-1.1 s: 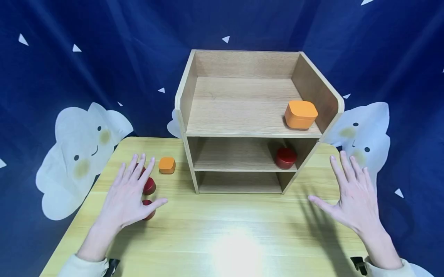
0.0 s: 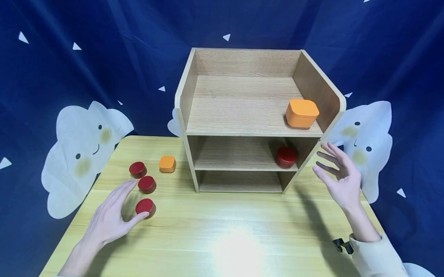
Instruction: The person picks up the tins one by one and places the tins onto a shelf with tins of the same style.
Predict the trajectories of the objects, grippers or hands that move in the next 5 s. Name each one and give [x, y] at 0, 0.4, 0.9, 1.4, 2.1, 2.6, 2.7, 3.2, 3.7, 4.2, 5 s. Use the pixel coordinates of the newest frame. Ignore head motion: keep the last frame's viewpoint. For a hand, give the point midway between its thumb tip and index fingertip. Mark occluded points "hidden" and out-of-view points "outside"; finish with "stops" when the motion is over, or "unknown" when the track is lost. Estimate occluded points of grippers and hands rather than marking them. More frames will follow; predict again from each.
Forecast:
round red tin: [145, 209] [145, 209] [145, 209] [145, 208] [148, 208] [158, 205] [160, 204] [174, 202] [190, 200] [209, 197] [235, 193]
left hand: [141, 198] [139, 202] [139, 206] [142, 209] [145, 210] [154, 208] [158, 207] [172, 206] [188, 204] [208, 200] [233, 196]
right hand: [322, 158] [315, 154] [309, 153] stops

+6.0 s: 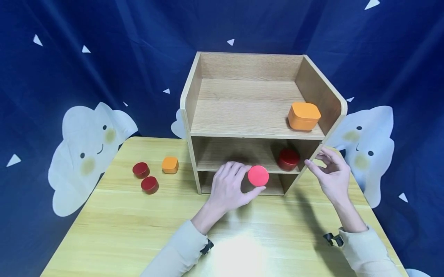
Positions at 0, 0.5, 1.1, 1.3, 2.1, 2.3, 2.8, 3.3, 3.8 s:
round red tin: [258, 176] [263, 167] [267, 163] [268, 162] stops
left hand: [257, 179] [262, 171] [266, 167] [266, 165] [267, 162] [266, 162] [257, 170] [241, 181] [220, 189]

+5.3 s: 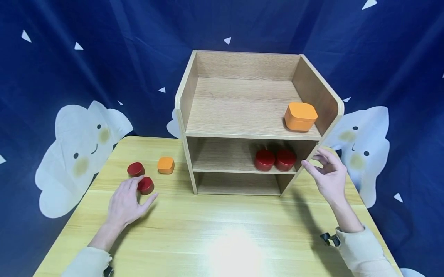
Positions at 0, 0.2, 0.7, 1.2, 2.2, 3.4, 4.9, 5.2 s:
round red tin: [146, 185] [146, 185] [145, 185] [144, 185] [144, 185] [161, 186] [192, 194] [200, 193]
left hand: [147, 187] [143, 186] [140, 188] [140, 188] [139, 189] [157, 192] [189, 197] [198, 196]

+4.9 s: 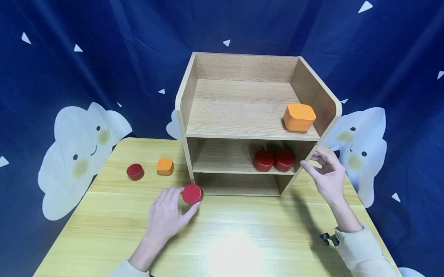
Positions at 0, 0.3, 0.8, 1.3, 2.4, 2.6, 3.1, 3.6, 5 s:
round red tin: [192, 194] [201, 193] [213, 188] [224, 183] [241, 172] [243, 169] [245, 165] [245, 163] [244, 160]
left hand: [189, 197] [198, 196] [211, 191] [224, 186] [238, 175] [240, 173] [242, 170] [243, 168] [236, 168]

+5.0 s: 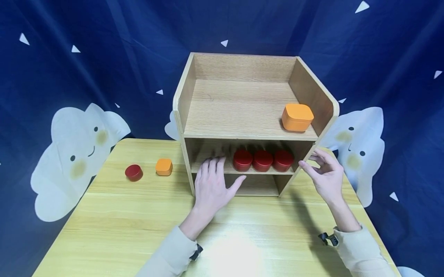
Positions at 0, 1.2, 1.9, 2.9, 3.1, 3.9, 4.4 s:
left hand: [234, 168] [199, 194] [170, 186] [158, 177] [159, 176] stops

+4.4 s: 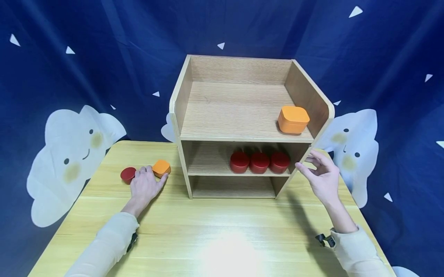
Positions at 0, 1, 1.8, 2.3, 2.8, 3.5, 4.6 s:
square orange tin: [161, 168] [160, 175] [162, 180] [164, 182] [172, 185] [191, 186] [230, 171]
left hand: [155, 175] [153, 181] [154, 185] [156, 187] [164, 190] [183, 188] [222, 172]

